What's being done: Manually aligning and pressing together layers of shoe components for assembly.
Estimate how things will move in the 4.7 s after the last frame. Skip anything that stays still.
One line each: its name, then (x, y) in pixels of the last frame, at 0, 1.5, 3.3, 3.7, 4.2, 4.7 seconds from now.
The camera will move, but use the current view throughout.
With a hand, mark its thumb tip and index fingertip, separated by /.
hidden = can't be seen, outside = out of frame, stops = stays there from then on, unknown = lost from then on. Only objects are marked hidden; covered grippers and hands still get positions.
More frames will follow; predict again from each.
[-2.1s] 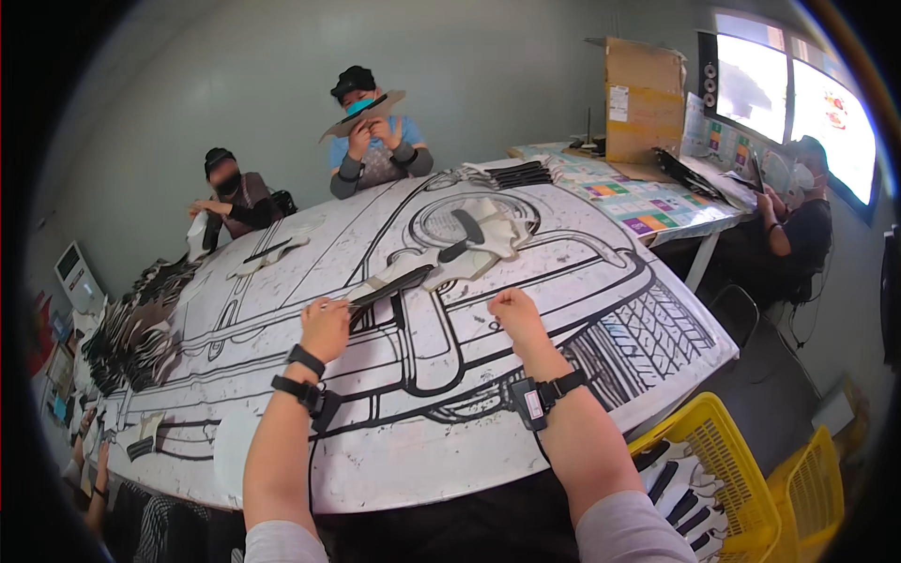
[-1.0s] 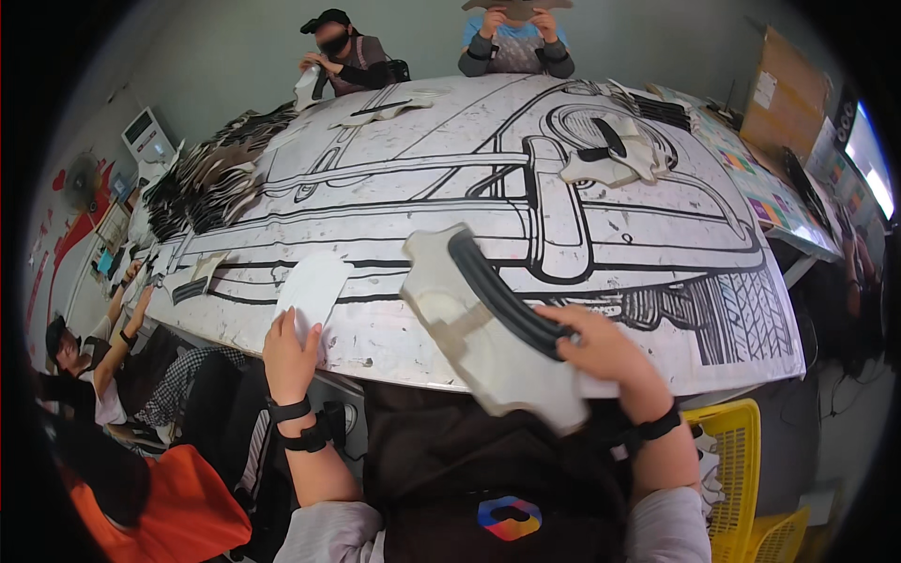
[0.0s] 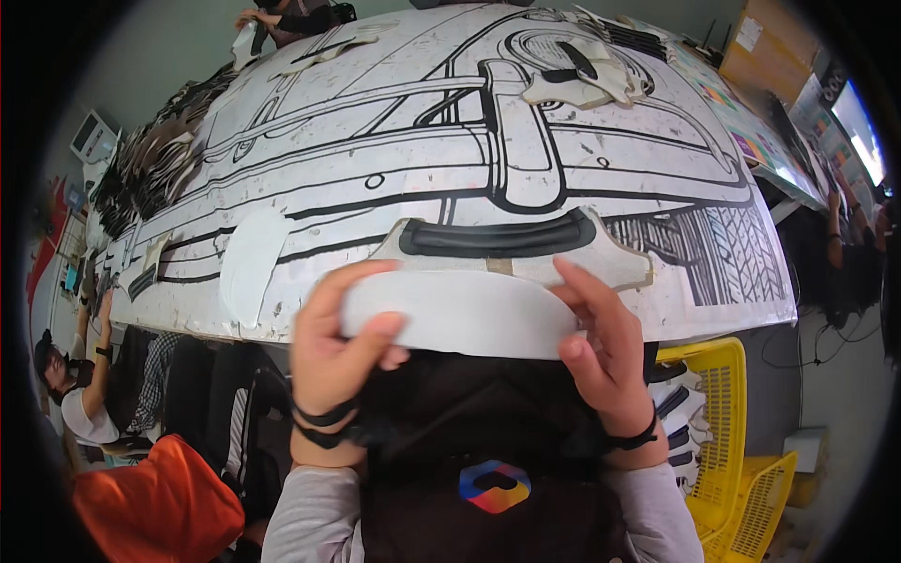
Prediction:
beige shoe upper with black padded collar: (500, 256) (496, 261) (499, 271) (499, 275) (503, 274) (489, 275)
white half-moon heel stiffener: (459, 314) (501, 305) (516, 314) (520, 313) (519, 314) (483, 317)
left hand: (388, 315)/(376, 270) (444, 315)/(440, 310) (435, 344)/(433, 318) (416, 337)/(421, 330) (422, 343)/(411, 340) (366, 341)/(369, 343)
right hand: (544, 335)/(549, 279) (545, 319)/(572, 315) (472, 318)/(466, 291) (462, 316)/(473, 291) (451, 329)/(464, 305) (570, 343)/(554, 305)

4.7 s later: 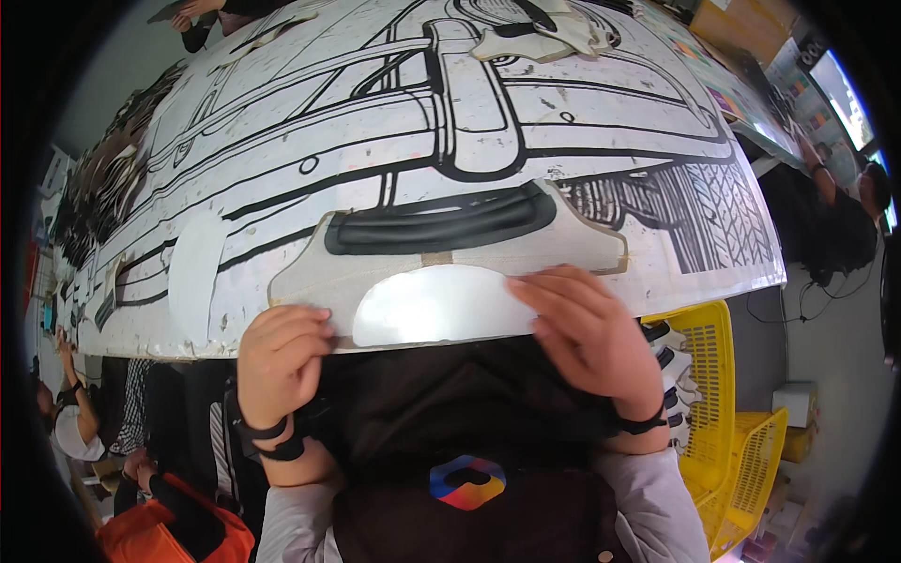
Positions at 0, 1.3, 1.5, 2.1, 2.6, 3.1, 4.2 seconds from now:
beige shoe upper with black padded collar: (439, 260) (445, 262) (444, 262) (441, 259) (474, 140) (507, 177) (497, 277)
white half-moon heel stiffener: (442, 305) (442, 306) (445, 302) (445, 300) (438, 351) (406, 268) hidden
left hand: (316, 346)/(319, 349) (506, 313)/(507, 282) (479, 349)/(477, 307) (327, 367)/(299, 329) (382, 352)/(366, 238) (443, 384)/(449, 303) (483, 326)/(528, 253)
right hand: (543, 329)/(521, 289) (537, 351)/(546, 314) (524, 363)/(526, 314) (482, 233)/(469, 203) (530, 323)/(561, 274) (520, 350)/(546, 285) (607, 342)/(607, 265)

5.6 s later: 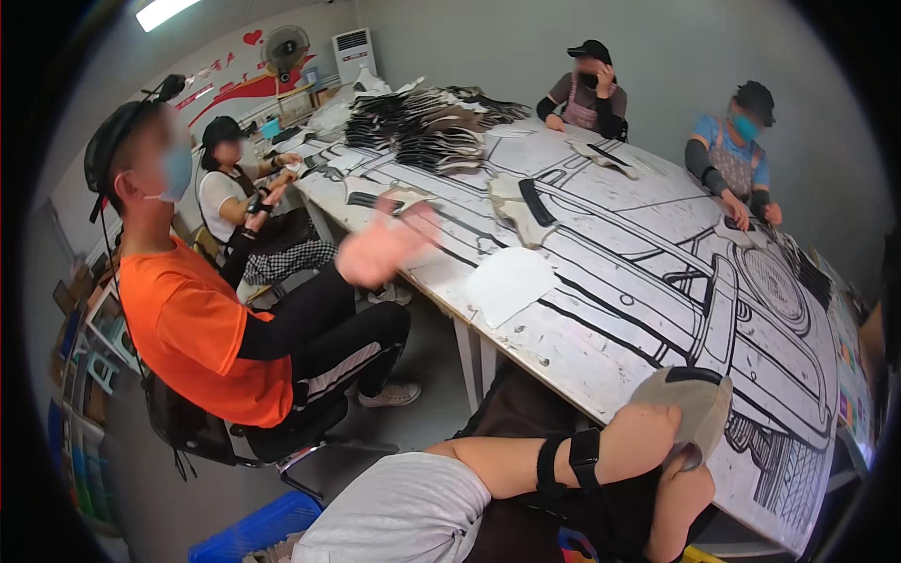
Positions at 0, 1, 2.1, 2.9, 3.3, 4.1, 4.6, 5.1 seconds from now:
beige shoe upper with black padded collar: (687, 408) (671, 427) (710, 455) (781, 523) outside outside hidden hidden
white half-moon heel stiffener: hidden hidden hidden (752, 554) outside outside hidden hidden
left hand: (666, 443)/(663, 422) (659, 450)/(637, 452) (678, 452)/(706, 430) (628, 363)/(643, 343) (561, 346)/(573, 327) (548, 331)/(563, 317) (555, 345)/(568, 328) (578, 284)/(575, 262)
right hand: (683, 453)/(685, 461) (652, 448)/(665, 455) (701, 475)/(710, 449) outside/(778, 562) outside outside unknown

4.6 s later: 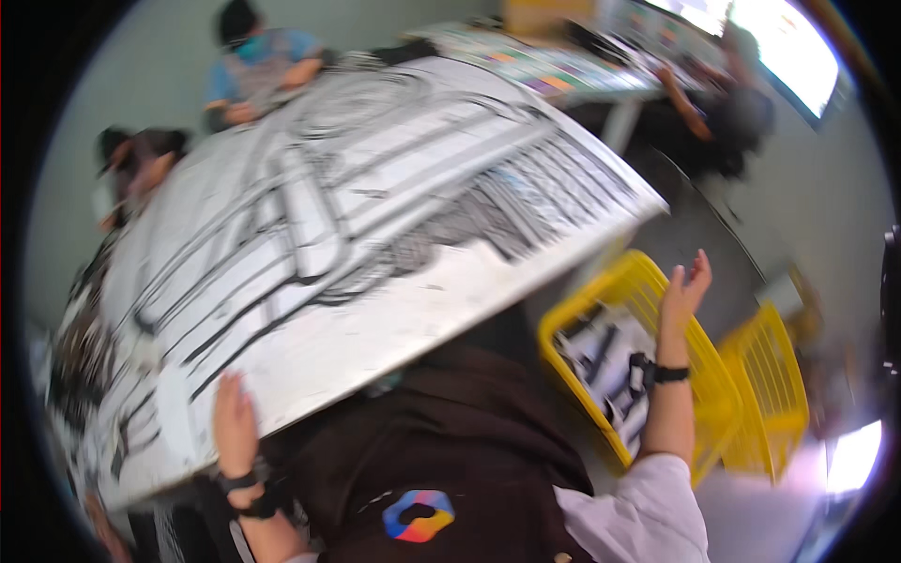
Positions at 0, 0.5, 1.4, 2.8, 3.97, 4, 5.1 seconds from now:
beige shoe upper with black padded collar: (141, 338) (141, 338) (193, 282) (334, 345) (308, 351) stops
white half-moon heel stiffener: (175, 405) (175, 405) (175, 405) (132, 404) (318, 337) (316, 339) (326, 351)
left hand: (244, 400)/(237, 377) (206, 343)/(194, 329) (217, 298)/(206, 264) (157, 438)/(146, 431) (294, 366)/(268, 343) (294, 367)/(267, 344) (292, 380)/(286, 363)
right hand: (679, 274)/(697, 258) (329, 232)/(312, 213) (352, 260)/(348, 246) (432, 291)/(418, 247) (364, 338)/(372, 308) (364, 340)/(370, 309) (371, 337)/(369, 314)

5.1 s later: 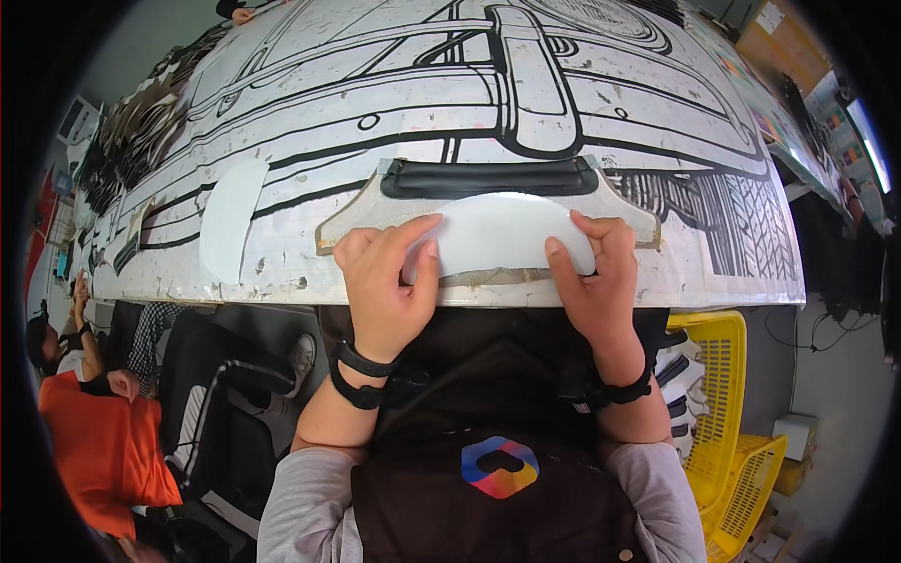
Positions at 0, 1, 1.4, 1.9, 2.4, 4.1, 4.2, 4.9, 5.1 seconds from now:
beige shoe upper with black padded collar: (490, 218) (488, 212) (500, 230) (493, 234) (481, 234) (513, 233) stops
white half-moon heel stiffener: (504, 235) (501, 247) (511, 275) (515, 271) (503, 276) stops
left hand: (432, 247)/(437, 222) (435, 253)/(445, 238) (444, 286)/(451, 276) (441, 283)/(433, 258) (391, 302)/(402, 296) (557, 315)/(586, 263) (558, 313)/(586, 261) (572, 289)/(579, 258) (569, 282)/(570, 258)
right hand: (555, 246)/(573, 222) (554, 259)/(566, 241) (566, 291)/(582, 268) (457, 268)/(431, 243) (441, 284)/(441, 264) (604, 304)/(609, 301) (603, 303)/(609, 301) (606, 300)/(612, 309) (610, 308)/(604, 305)

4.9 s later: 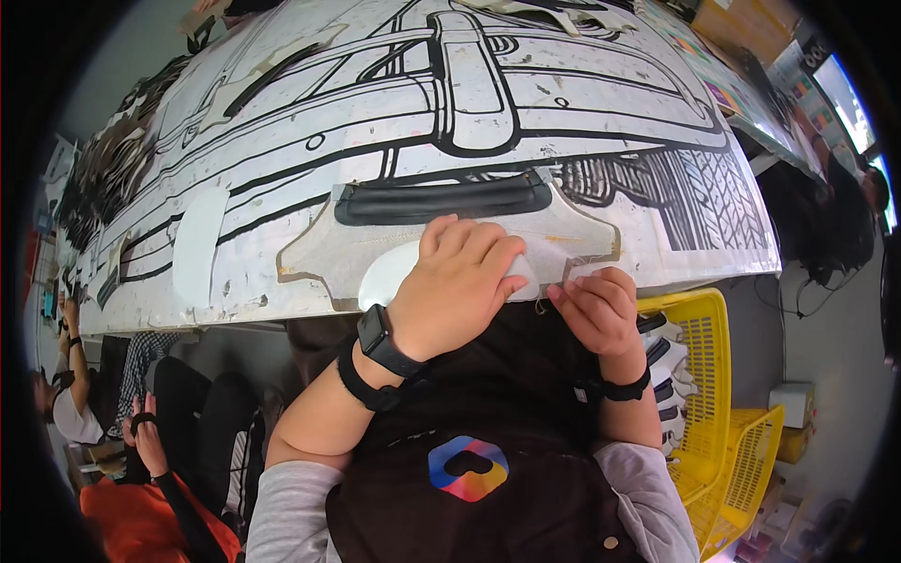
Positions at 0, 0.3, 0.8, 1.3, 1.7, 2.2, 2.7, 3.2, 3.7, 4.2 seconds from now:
beige shoe upper with black padded collar: (445, 239) (444, 237) (443, 237) (445, 233) (560, 123) (533, 249) (500, 169) (472, 192) (513, 208) (507, 234)
white half-moon heel stiffener: (445, 274) (445, 273) (443, 273) (461, 271) (482, 201) hidden hidden hidden hidden hidden
left hand: (518, 282)/(521, 251) (514, 275)/(511, 252) (486, 330)/(492, 286) (375, 297)/(349, 236) (352, 355)/(357, 202) (415, 338)/(443, 279) (405, 226)/(411, 135) (456, 257)/(414, 170) (446, 277)/(446, 215) (459, 278)/(462, 231)
right hand: (558, 290)/(564, 299) (564, 297)/(554, 295) (557, 315)/(538, 288) (497, 205)/(486, 178) (567, 267)/(580, 218) (568, 300)/(639, 253) (592, 224)/(606, 139) (484, 253)/(526, 171) (503, 288)/(522, 286) (505, 304)/(516, 304)

